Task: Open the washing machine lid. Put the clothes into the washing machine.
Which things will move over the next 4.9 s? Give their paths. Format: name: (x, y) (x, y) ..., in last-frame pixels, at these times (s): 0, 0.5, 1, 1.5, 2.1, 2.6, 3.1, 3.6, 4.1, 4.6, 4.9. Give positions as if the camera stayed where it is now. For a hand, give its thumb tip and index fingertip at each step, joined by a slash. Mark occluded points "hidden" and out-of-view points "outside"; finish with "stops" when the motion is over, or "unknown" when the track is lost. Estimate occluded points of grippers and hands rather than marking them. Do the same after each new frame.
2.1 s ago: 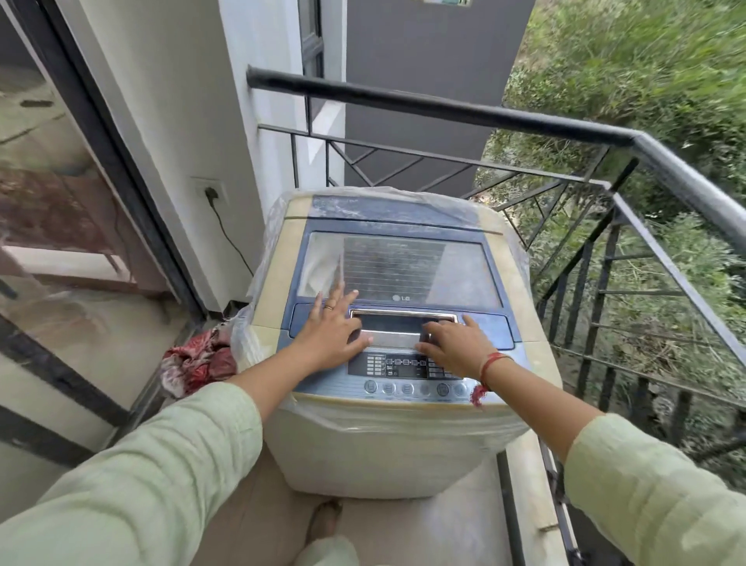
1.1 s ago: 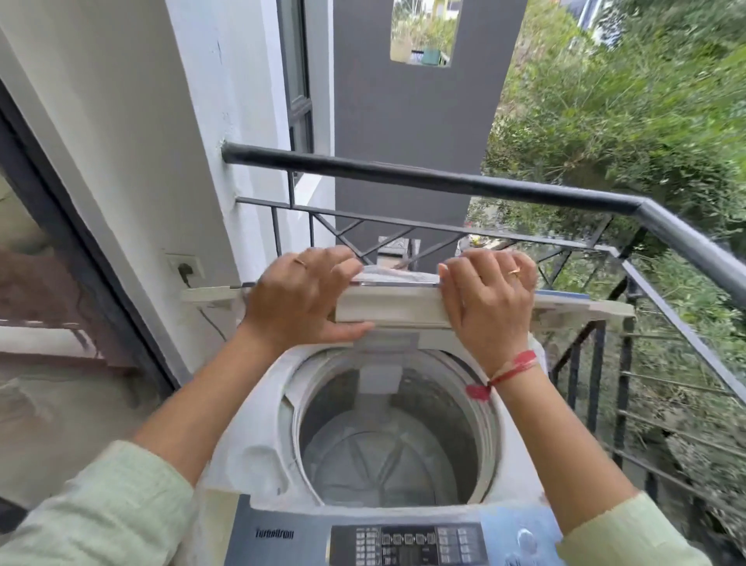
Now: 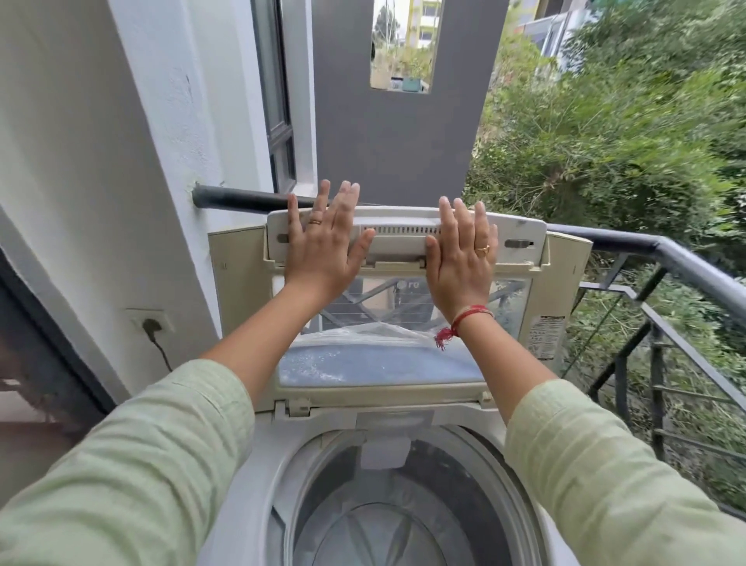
washing machine lid with window: (399, 301) (403, 306) (401, 311) (384, 310) stops
red leaf-patterned curtain: outside outside outside outside outside outside outside outside outside outside (136, 559)
left hand: (369, 228)/(351, 185) (367, 292)/(351, 222) (365, 297)/(344, 217) (280, 478)/(230, 398) outside outside outside outside outside outside outside
right hand: (434, 234)/(447, 205) (439, 252)/(461, 212) (433, 269)/(458, 223) (390, 455)/(396, 391) outside outside/(40, 550) outside outside (145, 523)/(145, 522) outside/(123, 533) outside

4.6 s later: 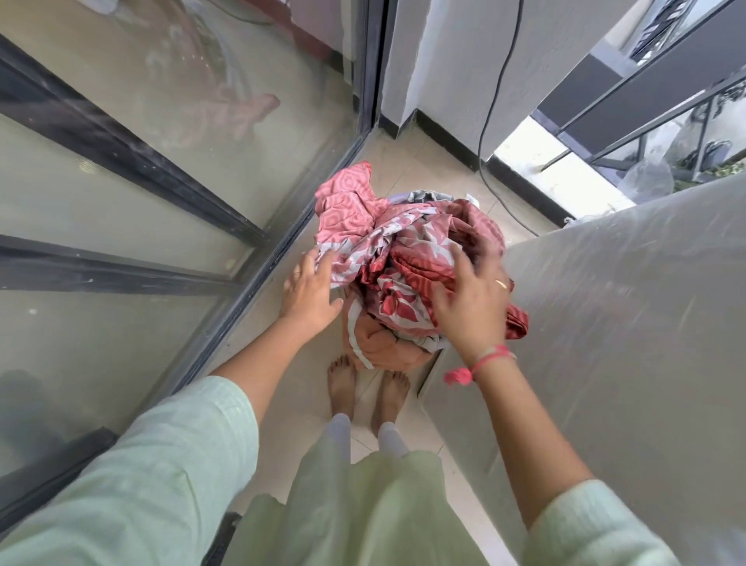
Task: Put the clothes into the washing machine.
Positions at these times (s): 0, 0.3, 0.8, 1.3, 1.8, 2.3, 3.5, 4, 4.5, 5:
red leaf-patterned curtain: (408, 257) (414, 251) (434, 228) (710, 197) (668, 174) (462, 183) hidden hidden hidden hidden
left hand: (342, 299)/(329, 248) (310, 312)/(291, 264) (335, 280)/(290, 197) outside unknown
right hand: (440, 285)/(456, 243) (355, 271)/(333, 241) (567, 209)/(554, 147) unknown

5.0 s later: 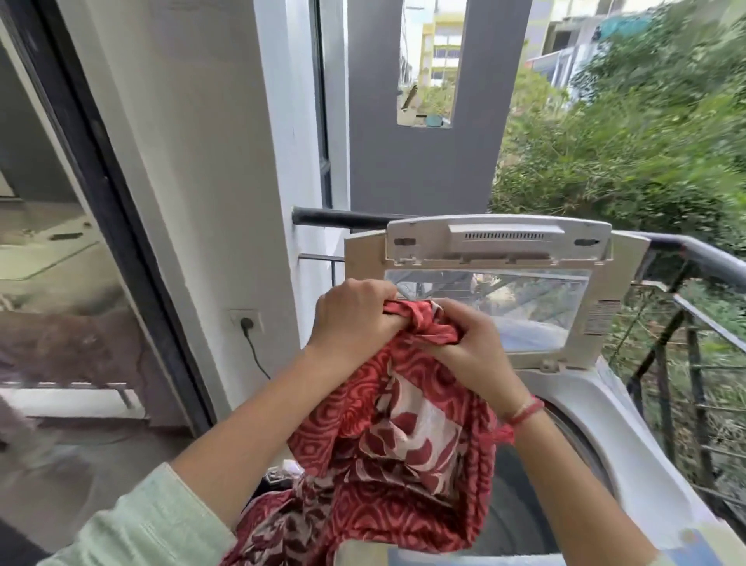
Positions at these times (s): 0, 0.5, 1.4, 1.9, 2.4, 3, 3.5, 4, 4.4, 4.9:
red leaf-patterned curtain: (390, 438) (432, 412) (415, 449) (435, 423) (344, 469) (351, 492) (436, 485) (353, 482) (417, 443) (328, 477)
left hand: (410, 302)/(381, 319) (417, 403)/(406, 332) (468, 421)/(475, 408) (410, 427)/(432, 395) (327, 496)/(336, 394) (335, 464)/(342, 444) (446, 463)/(434, 396) (334, 495)/(342, 464) (458, 438)/(456, 391) outside/(289, 473)
right hand: (414, 338)/(416, 315) (596, 277)/(609, 280) (499, 449)/(469, 390) (579, 426)/(562, 384) (368, 447)/(394, 381) (392, 462)/(379, 450) (524, 471)/(510, 451) (332, 471)/(331, 454) (516, 402)/(511, 389) (329, 473)/(329, 413)

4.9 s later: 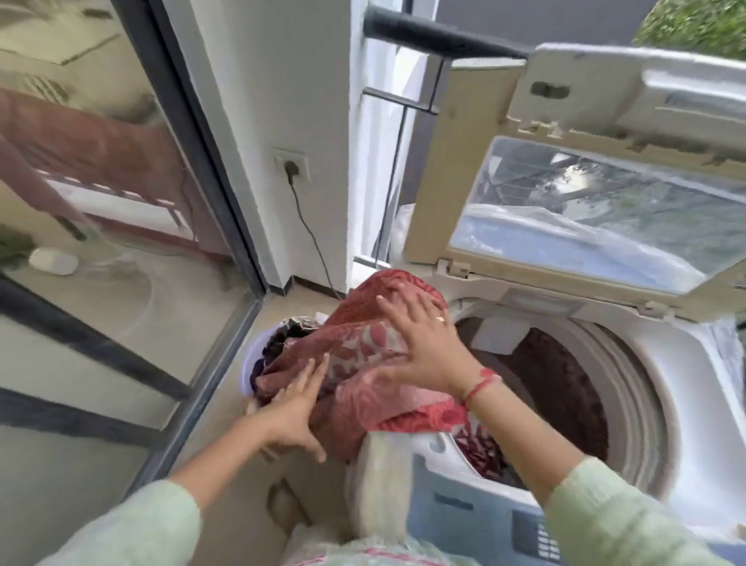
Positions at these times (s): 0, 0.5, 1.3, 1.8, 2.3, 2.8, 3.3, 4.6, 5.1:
red leaf-patterned curtain: (361, 368) (383, 361) (381, 399) (417, 406) (470, 405) (424, 380) (513, 340) (503, 415) (503, 415)
left hand: (327, 451)/(321, 349) (352, 380)/(366, 342) (337, 476)/(343, 368) (374, 395)/(373, 368) (521, 416)/(516, 372) (371, 335)/(332, 340) (545, 369)/(557, 336) (201, 401)/(196, 388) (244, 397)/(244, 384)
right hand: (365, 371)/(374, 306) (435, 373)/(416, 367) (370, 396)/(369, 323) (505, 379)/(497, 359) (569, 442)/(582, 432) (390, 354)/(401, 320) (614, 387)/(602, 336) (273, 322)/(270, 317) (296, 380)/(289, 356)

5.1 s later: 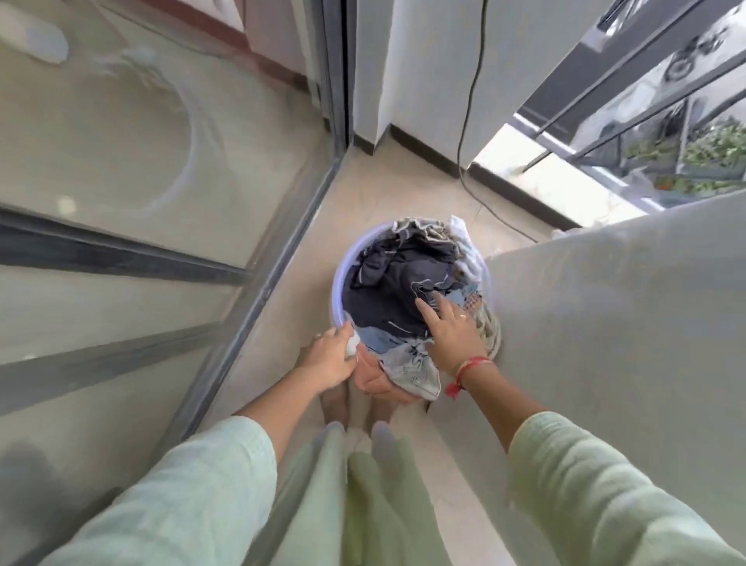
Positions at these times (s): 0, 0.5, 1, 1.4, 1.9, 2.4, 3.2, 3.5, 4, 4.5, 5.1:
dark printed T-shirt with white stitching: (394, 286) (413, 280) (397, 271) (371, 252) (321, 233) hidden hidden hidden outside outside hidden
blue-grey collared shirt: (379, 338) (379, 338) (379, 338) (400, 316) (441, 323) hidden hidden hidden hidden hidden outside
left hand: (355, 354)/(350, 325) (406, 314)/(395, 267) (352, 241)/(357, 233) (317, 219)/(323, 193) (251, 123)/(263, 129) unknown
right hand: (431, 339)/(420, 298) (444, 282)/(441, 277) (492, 296)/(504, 284) (452, 308)/(444, 301) (558, 343)/(550, 309) unknown

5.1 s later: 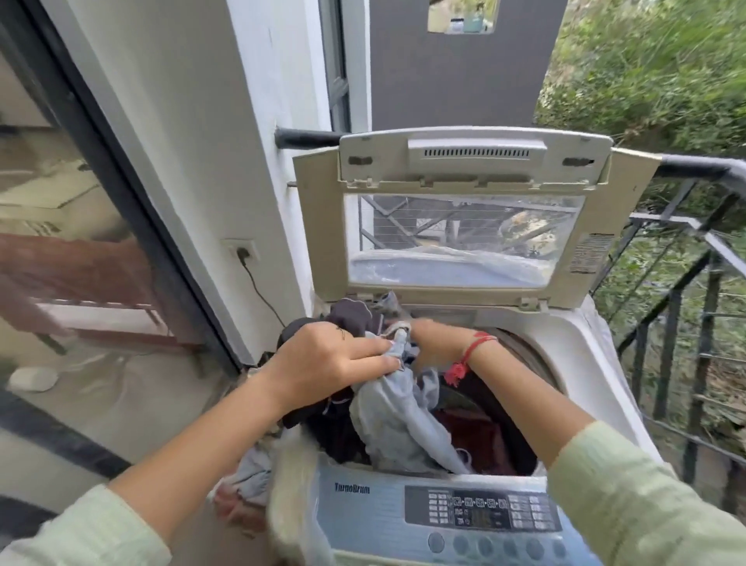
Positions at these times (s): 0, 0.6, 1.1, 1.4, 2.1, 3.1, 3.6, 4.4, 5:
dark printed T-shirt with white stitching: (329, 391) (378, 354) (377, 292) (333, 281) (342, 323) (369, 334) (369, 330) (469, 361) (478, 368)
blue-grey collared shirt: (399, 414) (479, 339) (524, 339) (540, 305) (457, 339) (451, 424) (451, 433) stops
left hand: (372, 346)/(388, 357) (415, 309)/(413, 245) (412, 211)/(420, 212) (410, 256)/(366, 245) (345, 306)/(338, 303) (377, 243)/(362, 250) (413, 236)/(396, 244) (404, 295)/(415, 301) (387, 340)/(392, 333)
right hand: (410, 372)/(380, 342) (512, 241)/(496, 257) (519, 298)/(529, 309) (559, 221)/(568, 236) (512, 355)/(492, 344) (519, 461)/(526, 466) (393, 344)/(388, 314) (510, 301)/(494, 283) (514, 310)/(518, 307)

